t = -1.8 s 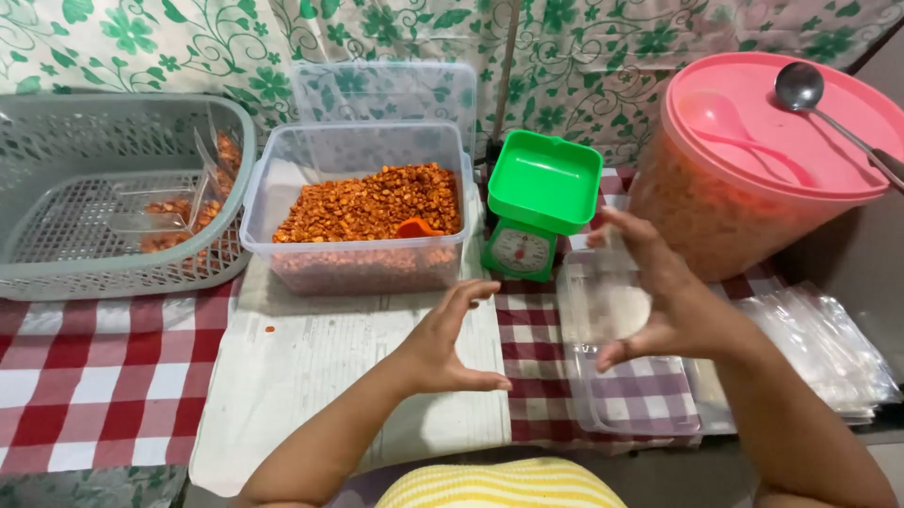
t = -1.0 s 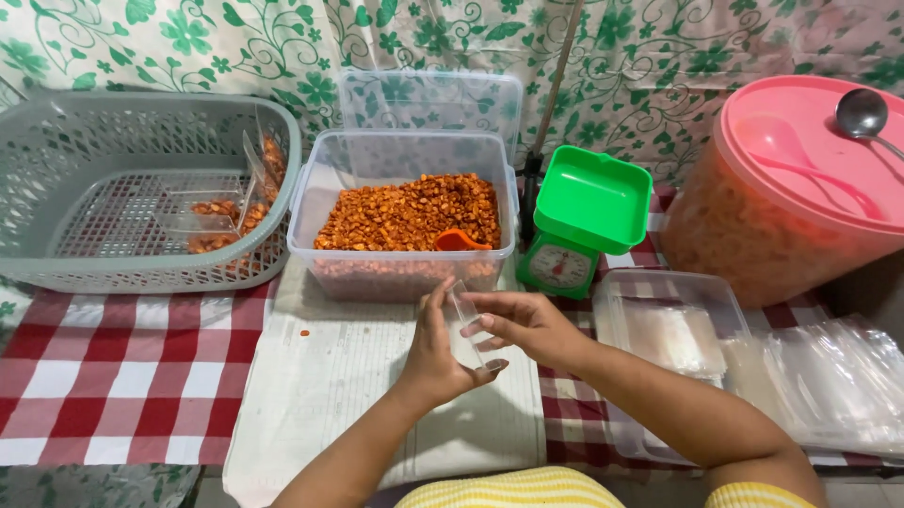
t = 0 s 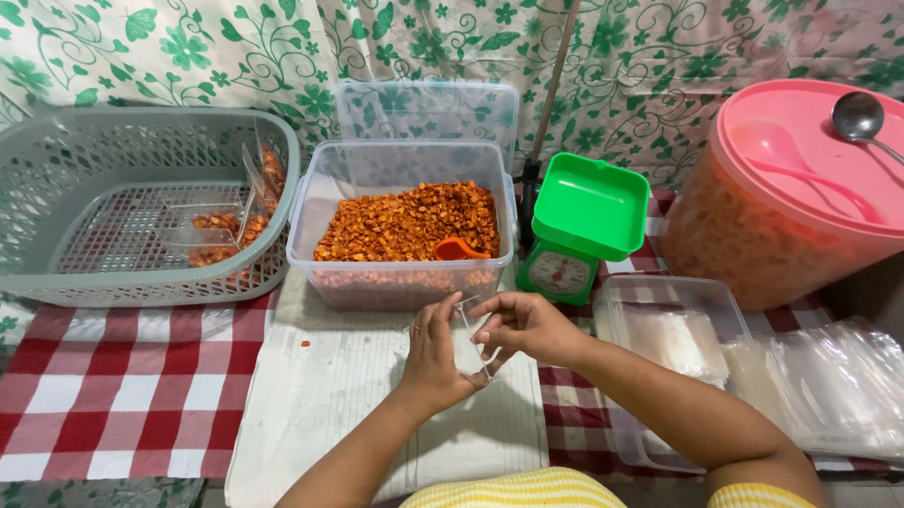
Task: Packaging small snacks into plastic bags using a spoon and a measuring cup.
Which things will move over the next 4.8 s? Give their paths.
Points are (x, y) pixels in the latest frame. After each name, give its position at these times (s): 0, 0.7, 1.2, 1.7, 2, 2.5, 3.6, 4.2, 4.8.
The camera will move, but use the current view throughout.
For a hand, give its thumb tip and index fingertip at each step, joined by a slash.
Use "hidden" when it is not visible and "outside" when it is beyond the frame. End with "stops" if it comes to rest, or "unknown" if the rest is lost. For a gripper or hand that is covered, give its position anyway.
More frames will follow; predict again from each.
left hand: (496, 369)/(459, 295) (495, 371)/(459, 298) (495, 364)/(455, 296) (507, 398)/(455, 291) (502, 379)/(458, 300) (503, 378)/(456, 300) (499, 366)/(479, 321) (491, 361)/(464, 306) (491, 365)/(467, 313)
right hand: (482, 339)/(472, 316) (477, 332)/(459, 322) (479, 332)/(455, 317) (478, 335)/(462, 322) (478, 326)/(459, 313) (482, 324)/(458, 314) (488, 343)/(492, 324) (495, 334)/(488, 324) (491, 337)/(478, 335)

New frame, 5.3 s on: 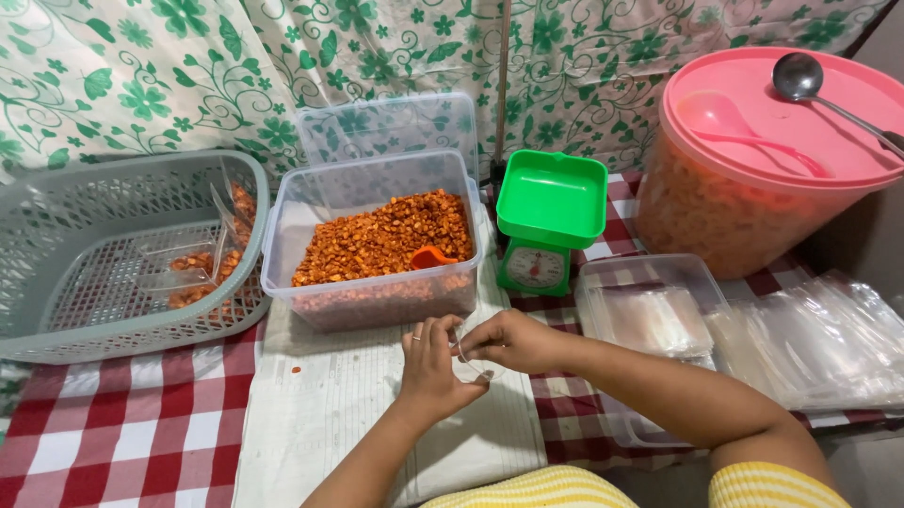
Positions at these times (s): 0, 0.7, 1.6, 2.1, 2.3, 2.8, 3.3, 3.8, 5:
left hand: (486, 377)/(458, 324) (482, 374)/(456, 325) (476, 373)/(459, 324) (479, 363)/(455, 325) (477, 367)/(453, 324) (478, 373)/(450, 327) (478, 377)/(443, 329) (475, 373)/(445, 333) (404, 345)/(413, 342)
right hand: (470, 357)/(455, 354) (465, 355)/(452, 353) (461, 370)/(455, 352) (464, 374)/(455, 346) (468, 377)/(456, 344) (475, 380)/(463, 341) (481, 377)/(467, 339) (483, 377)/(469, 337) (498, 357)/(481, 320)

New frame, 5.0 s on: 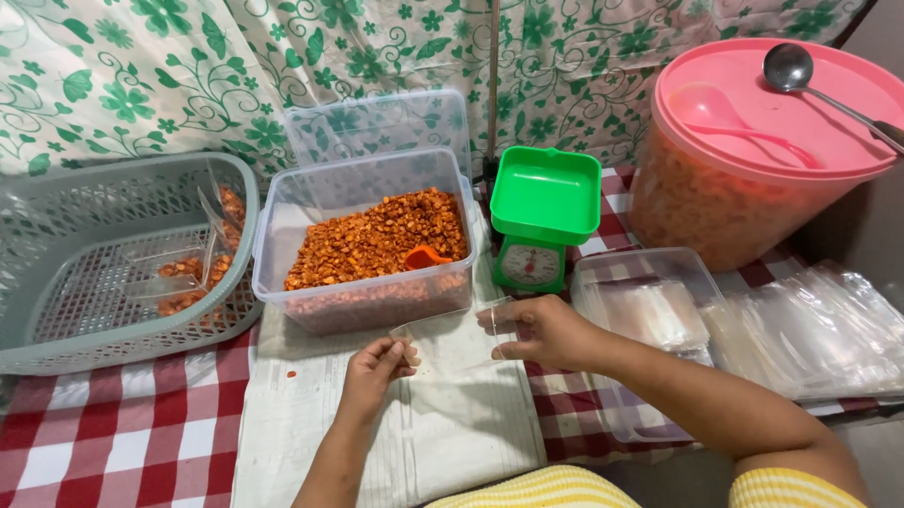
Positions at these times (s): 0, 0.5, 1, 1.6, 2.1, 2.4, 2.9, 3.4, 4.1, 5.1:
left hand: (400, 346)/(409, 343) (389, 357)/(405, 348) (386, 353)/(404, 345) (387, 351)/(405, 343) (400, 353)/(402, 348) (405, 349)/(406, 343) (397, 341)/(405, 348) (397, 345)/(393, 358) (391, 335)/(395, 351) (393, 347)/(399, 355)

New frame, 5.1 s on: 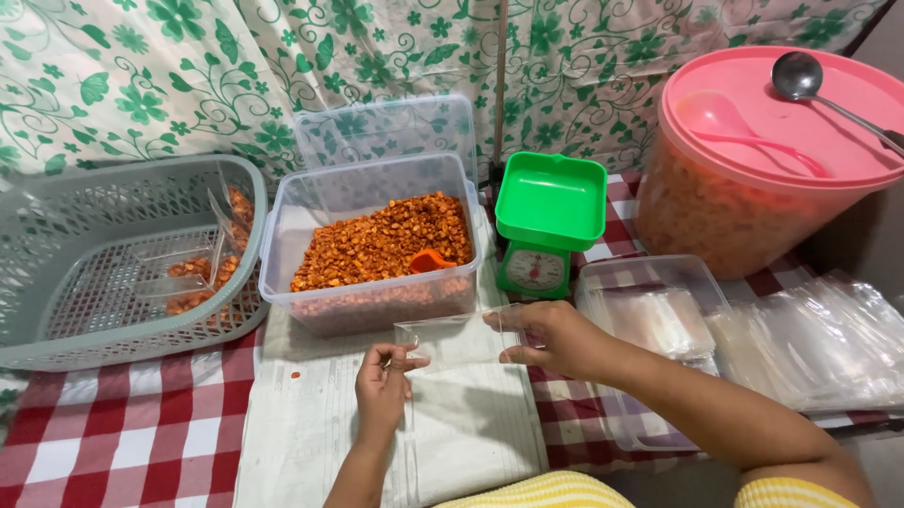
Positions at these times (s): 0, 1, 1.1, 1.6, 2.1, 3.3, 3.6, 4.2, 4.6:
right hand: (502, 361)/(486, 319) (501, 369)/(482, 330) (500, 369)/(482, 330) (501, 370)/(479, 330) (500, 359)/(480, 317) (493, 372)/(474, 331) (494, 374)/(474, 334) (494, 364)/(476, 322) (495, 367)/(477, 326)

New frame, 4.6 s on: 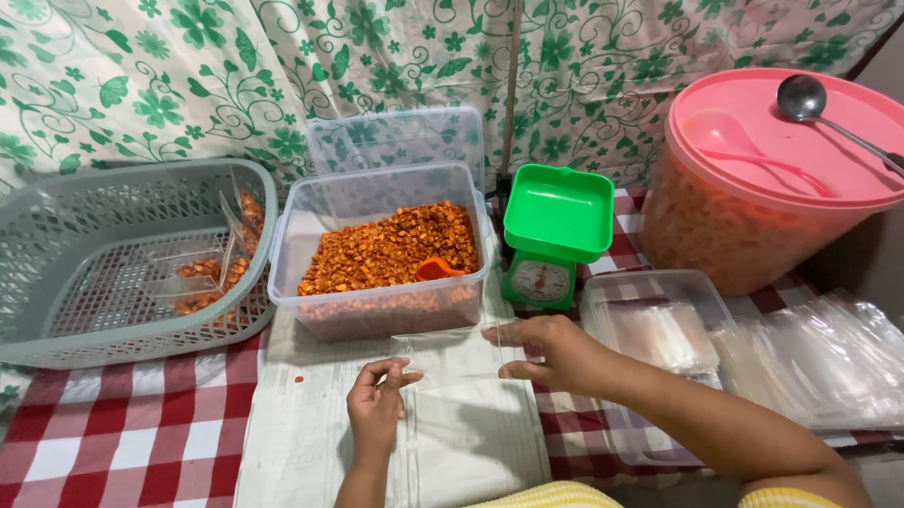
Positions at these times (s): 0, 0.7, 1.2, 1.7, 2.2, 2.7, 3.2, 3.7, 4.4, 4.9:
small clear plastic bag: (455, 354) (454, 357) (454, 359) (454, 353) (396, 380) (384, 380) stops
orange measuring spoon: (438, 270) (438, 270) (438, 270) (438, 270) (438, 270) (415, 262) (411, 263) (411, 263) (415, 257) (418, 251)
left hand: (395, 366)/(401, 370) (395, 374)/(397, 383) (433, 384)/(376, 348) (487, 372)/(438, 318) (432, 368)/(372, 323) (414, 369)/(365, 327) (412, 371)/(365, 331) stops
right hand: (501, 376)/(484, 334) (505, 379)/(486, 336) (501, 372)/(488, 338) (452, 366)/(447, 364) (416, 255)/(414, 220) (417, 271)/(436, 270) (424, 272)/(430, 271) (429, 276)/(429, 270) (434, 276)/(429, 267) (438, 266)/(427, 262)

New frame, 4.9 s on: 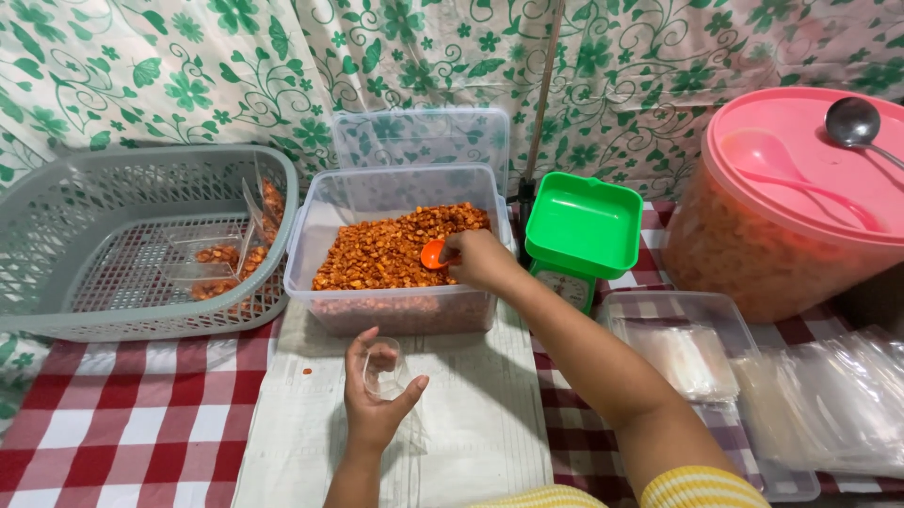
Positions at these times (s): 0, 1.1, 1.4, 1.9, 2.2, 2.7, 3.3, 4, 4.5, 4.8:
orange measuring spoon: (436, 254) (438, 256) (438, 255) (434, 255) (434, 254) (437, 254) (436, 249) (430, 256) (454, 250) (467, 238)
right hand: (454, 270)/(444, 264) (458, 259)/(441, 260) (460, 260)/(439, 256) (464, 259)/(438, 256) (465, 259)/(437, 251) (474, 261)/(443, 249) (477, 260)/(447, 248) (453, 254)/(442, 249) (450, 219)/(453, 232) (478, 197)/(474, 204)

